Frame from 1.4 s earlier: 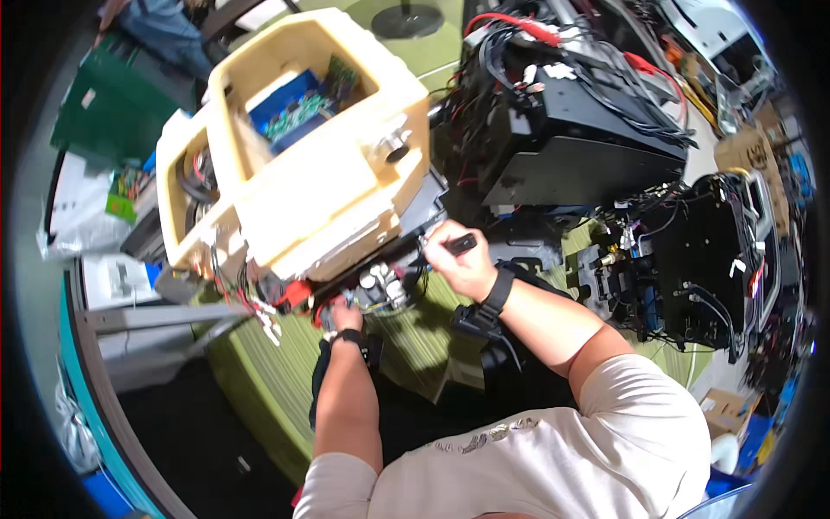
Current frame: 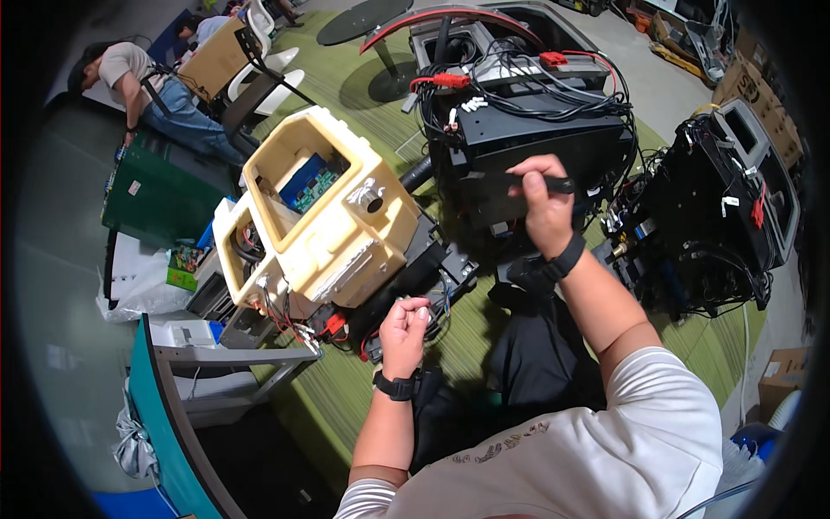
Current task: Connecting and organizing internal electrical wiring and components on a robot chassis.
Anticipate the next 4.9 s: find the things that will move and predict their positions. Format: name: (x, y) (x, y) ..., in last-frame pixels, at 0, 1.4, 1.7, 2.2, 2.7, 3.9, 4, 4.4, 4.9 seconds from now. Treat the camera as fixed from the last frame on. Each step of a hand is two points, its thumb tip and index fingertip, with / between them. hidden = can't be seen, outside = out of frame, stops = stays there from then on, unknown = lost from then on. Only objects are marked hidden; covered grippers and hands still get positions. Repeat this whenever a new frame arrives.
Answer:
black pen-shaped tool: (545, 184) (528, 84) (533, 86) (533, 84) (537, 86) (525, 90) stops
left hand: (424, 309)/(425, 302) (450, 102)/(448, 99) (457, 98)/(466, 100) (459, 110)/(474, 98) stops
right hand: (525, 173)/(520, 171) (510, 74)/(510, 85) (517, 76)/(515, 86) (518, 75)/(517, 85) (522, 77)/(521, 81) (508, 83)/(509, 86) stops

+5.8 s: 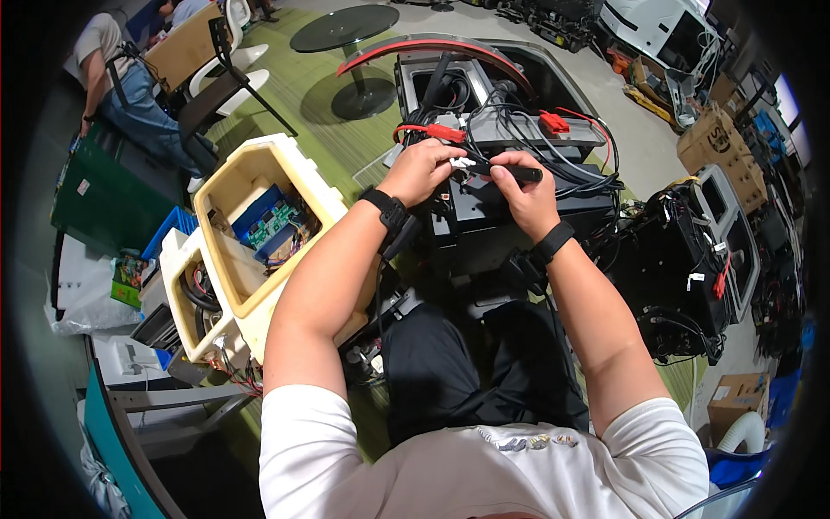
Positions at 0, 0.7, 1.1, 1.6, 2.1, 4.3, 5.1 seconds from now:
black pen-shaped tool: (510, 171) (514, 191) (505, 188) (485, 200) (481, 189) (495, 164) (499, 168)
right hand: (494, 169)/(494, 163) (499, 181)/(496, 182) (486, 182)/(488, 183) (463, 201)/(470, 200) (460, 191)/(466, 184) (488, 162)/(489, 149) (495, 164)/(489, 157)

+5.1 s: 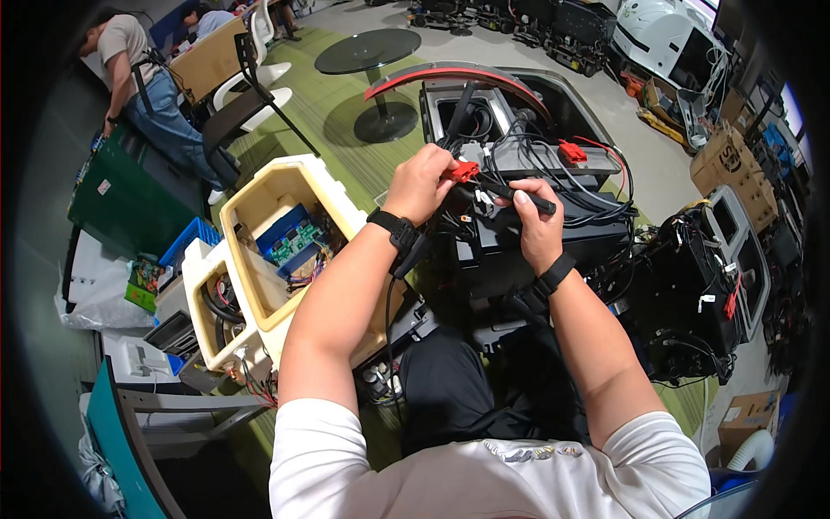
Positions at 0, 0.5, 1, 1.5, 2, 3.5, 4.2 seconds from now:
black pen-shaped tool: (521, 197) (520, 196) (527, 197) (524, 197) (517, 183) (496, 196) (520, 204)
red power connector with cable: (463, 171) (465, 174) (466, 174) (464, 173) (446, 146) (472, 153) (472, 153)
cable with gray plug: hidden hidden hidden hidden (472, 155) (449, 166) (444, 170)
left hand: (450, 181)/(450, 166) (450, 181)/(452, 168) (450, 181)/(452, 168) (450, 182)/(452, 168) (440, 157)/(430, 148) (440, 160)/(451, 159) (442, 158)/(446, 161)
right hand: (518, 193)/(513, 186) (515, 190)/(511, 186) (521, 190)/(517, 184) (519, 191)/(514, 186) (513, 185)/(517, 174) (490, 201)/(496, 186) (516, 196)/(514, 194)

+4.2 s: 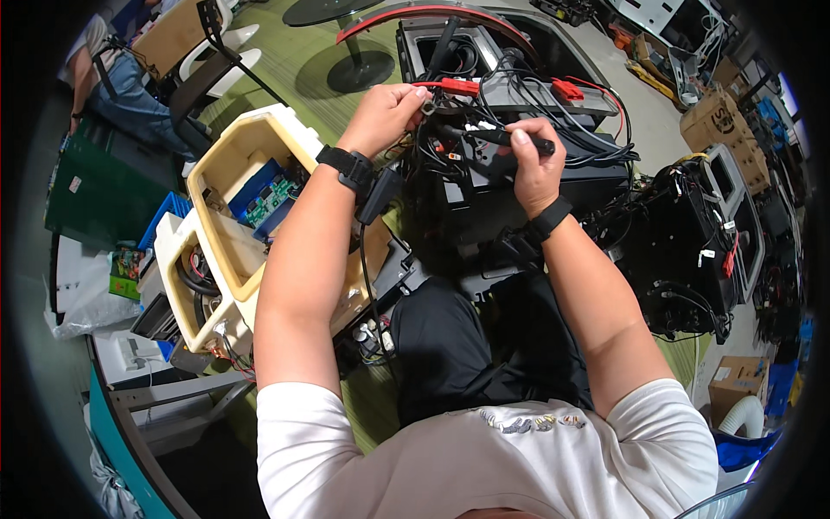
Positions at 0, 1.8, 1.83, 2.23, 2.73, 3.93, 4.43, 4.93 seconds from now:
black pen-shaped tool: (516, 140) (597, 132) (617, 129) (618, 123) (617, 121) (615, 124) (620, 124) (619, 118)
cable with gray plug: (428, 106) (400, 118) stops
left hand: (425, 94)/(430, 98) (455, 159)/(455, 153) (455, 158)/(455, 151) (454, 155)/(453, 148) (455, 156)/(454, 148) (458, 155)/(455, 149) (448, 146)/(444, 140) (448, 148)/(440, 141)
right hand: (513, 131)/(509, 130) (561, 122)/(561, 118) (596, 113)/(591, 111) (612, 109)/(609, 111) (610, 107)/(608, 108) (609, 110)/(606, 113) (612, 106)/(607, 108) (611, 105)/(607, 104)

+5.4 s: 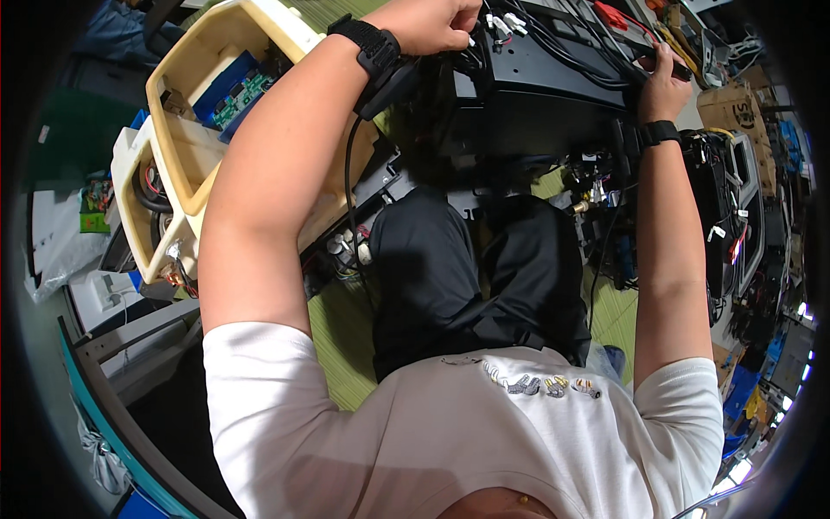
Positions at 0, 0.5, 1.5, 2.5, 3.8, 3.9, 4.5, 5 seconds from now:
black pen-shaped tool: (667, 66) (738, 154) hidden (650, 220) (654, 261) stops
multicolored wire bundle with white connectors: hidden (606, 202) (594, 188) (617, 224) stops
left hand: (465, 39)/(458, 28) outside (487, 267)/(491, 263) (612, 190)/(622, 201) (617, 207)/(620, 202) stops
right hand: (662, 47)/(654, 44) (736, 139)/(741, 133) (603, 179)/(591, 177) (644, 224)/(632, 210) (654, 258)/(651, 247) stops

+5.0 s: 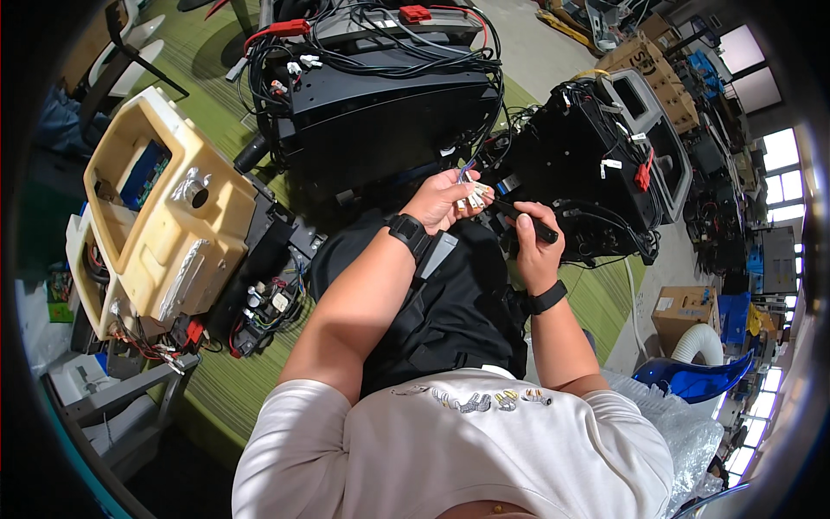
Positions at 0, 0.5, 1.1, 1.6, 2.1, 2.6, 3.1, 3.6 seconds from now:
black pen-shaped tool: (527, 221) (526, 228) (519, 232) (518, 234) (499, 231) (496, 238) stops
right hand: (521, 216)/(516, 208) (520, 222)/(517, 213) (511, 227)/(509, 220) (505, 230)/(506, 221) (488, 228)/(491, 217) (482, 233)/(485, 224) stops

